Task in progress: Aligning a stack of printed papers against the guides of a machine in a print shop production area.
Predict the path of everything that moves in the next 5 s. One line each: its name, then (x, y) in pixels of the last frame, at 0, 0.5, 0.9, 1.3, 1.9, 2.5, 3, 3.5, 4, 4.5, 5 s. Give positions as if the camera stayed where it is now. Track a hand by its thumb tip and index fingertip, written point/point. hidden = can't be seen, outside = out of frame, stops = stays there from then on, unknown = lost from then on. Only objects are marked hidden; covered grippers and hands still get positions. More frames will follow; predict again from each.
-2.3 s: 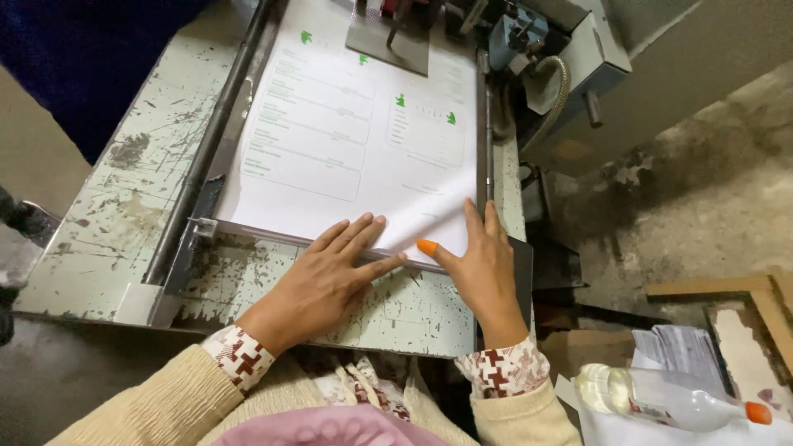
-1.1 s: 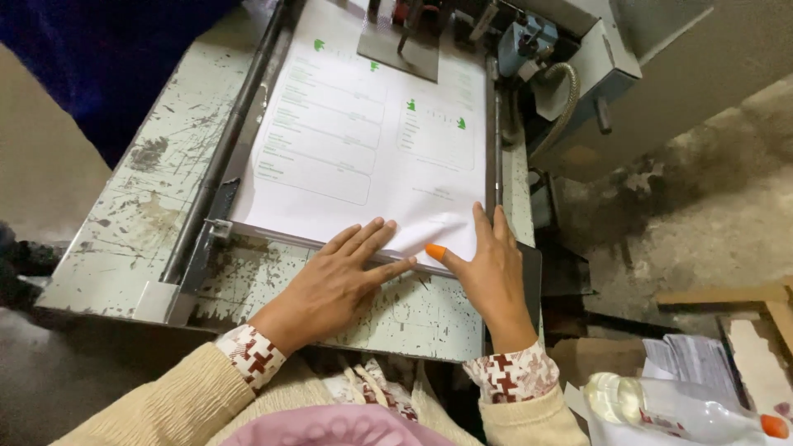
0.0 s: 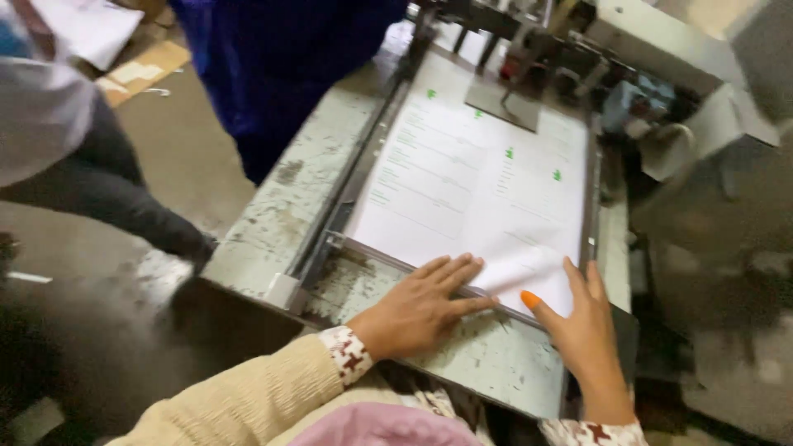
right hand: (528, 297)/(567, 262) (528, 298)/(565, 257) (520, 289)/(569, 257) (516, 294)/(568, 256) (517, 293)/(566, 256) (513, 290)/(565, 257) (513, 288)/(567, 255) (515, 289)/(568, 255) (518, 287)/(568, 254) (515, 288)/(569, 255) (513, 294)/(565, 257)

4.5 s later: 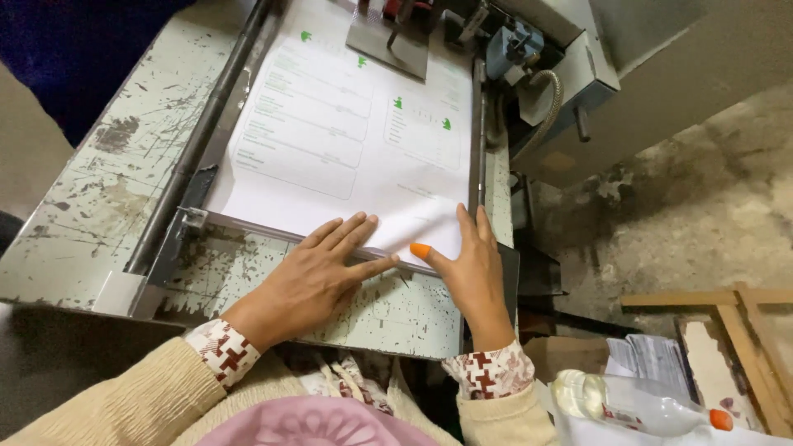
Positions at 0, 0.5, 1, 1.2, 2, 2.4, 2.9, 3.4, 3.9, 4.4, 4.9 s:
stack of white sheets with green print: (354, 133) (355, 129) (355, 131) (356, 130) (356, 131) (373, 127) (371, 135) (379, 131) (370, 113) (377, 118) (378, 115)
left hand: (355, 281)/(400, 257) (357, 283)/(399, 257) (361, 282)/(401, 254) (357, 281)/(399, 257) (357, 281)/(400, 256) (372, 287)/(406, 257) (371, 266)/(385, 259) (380, 268)/(383, 257) (370, 253)/(379, 246) (364, 257)/(379, 246) (307, 245)/(282, 229)
right hand: (414, 246)/(462, 206) (413, 253)/(459, 209) (415, 246)/(463, 207) (411, 249)/(457, 210) (415, 249)/(461, 211) (427, 250)/(460, 211) (427, 256)/(461, 217) unknown

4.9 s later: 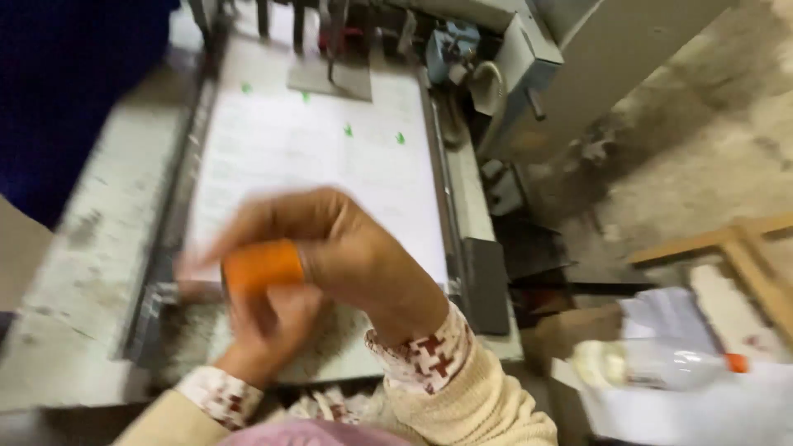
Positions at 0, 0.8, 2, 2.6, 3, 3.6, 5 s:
left hand: (273, 303)/(248, 292) (337, 317)/(371, 285) (339, 315)/(369, 285) (336, 317)/(372, 289) (337, 315)/(369, 285) (338, 315)/(369, 287) (337, 319)/(377, 285)
right hand: (247, 228)/(208, 200) (387, 269)/(426, 214) (392, 275)/(426, 219) (391, 271)/(429, 222) (396, 277)/(423, 222) (393, 273)/(427, 221) (396, 269)/(443, 213)

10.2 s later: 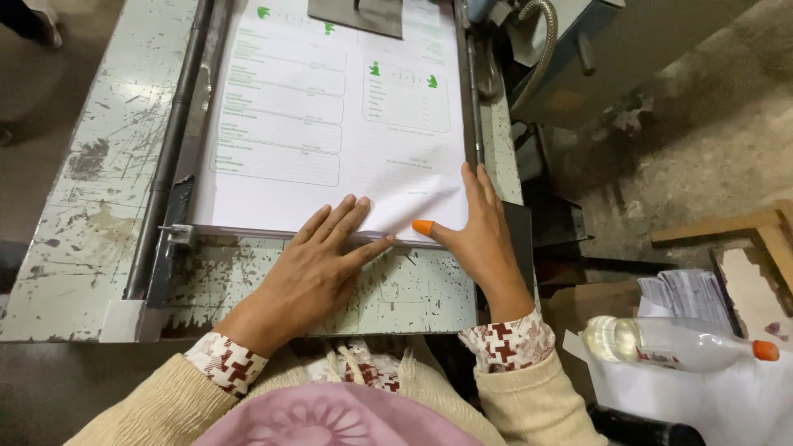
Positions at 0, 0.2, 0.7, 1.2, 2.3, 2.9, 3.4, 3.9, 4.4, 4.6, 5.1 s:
left hand: (353, 268)/(394, 238) (352, 267)/(394, 236) (355, 268)/(393, 237) (352, 267)/(394, 237) (353, 268)/(395, 239) (350, 269)/(398, 236) (352, 268)/(397, 236) (375, 281)/(406, 236) stops
right hand: (415, 226)/(467, 164) (415, 231)/(462, 166) (417, 229)/(462, 165) (417, 226)/(464, 165) (415, 222)/(470, 162) (416, 227)/(467, 165) (440, 223)/(483, 165) (442, 222)/(486, 176) stops

